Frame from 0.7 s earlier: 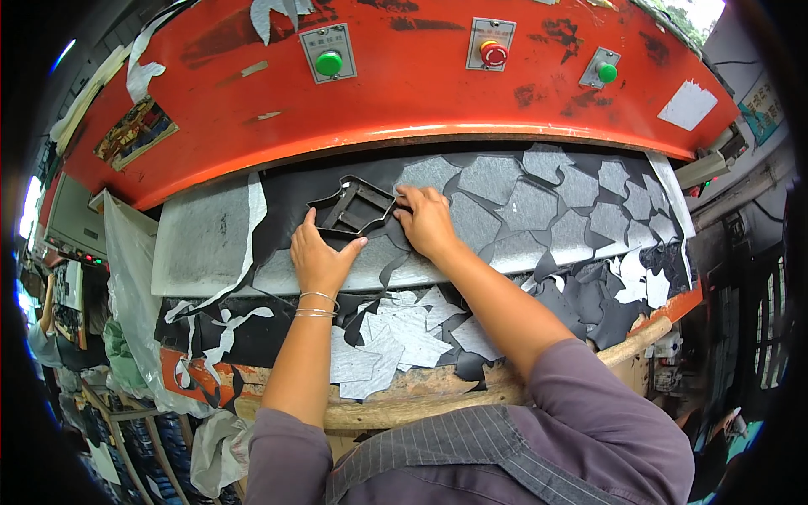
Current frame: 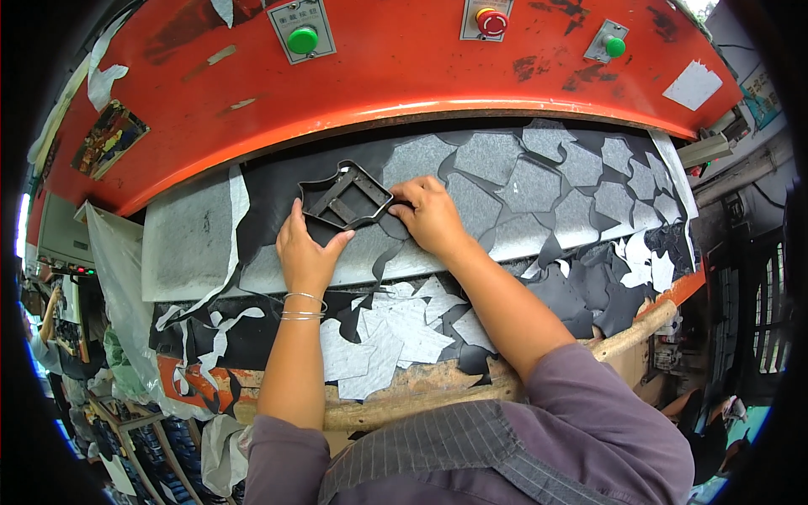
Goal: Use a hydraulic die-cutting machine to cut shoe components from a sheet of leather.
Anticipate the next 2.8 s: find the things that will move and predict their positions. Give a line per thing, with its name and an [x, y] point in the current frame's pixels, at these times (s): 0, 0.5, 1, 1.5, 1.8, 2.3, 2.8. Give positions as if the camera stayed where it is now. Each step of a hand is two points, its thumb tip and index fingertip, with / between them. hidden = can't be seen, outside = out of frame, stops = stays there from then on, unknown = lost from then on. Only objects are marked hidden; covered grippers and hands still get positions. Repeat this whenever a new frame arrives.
metal cutting die: [345, 197] [339, 196] hidden hidden hidden [350, 209] [316, 318]
left hand: [349, 236]/[296, 200] [344, 238]/[289, 204] [346, 158]/[331, 180] [376, 440]/[366, 435] [374, 430]/[361, 427] [312, 321]/[336, 315] [266, 287]/[323, 264]
right hand: [394, 210]/[393, 192] [387, 212]/[387, 189] [709, 114]/[719, 119] [419, 450]/[413, 422] [413, 433]/[407, 419] [334, 247]/[343, 236] [328, 383]/[338, 336]

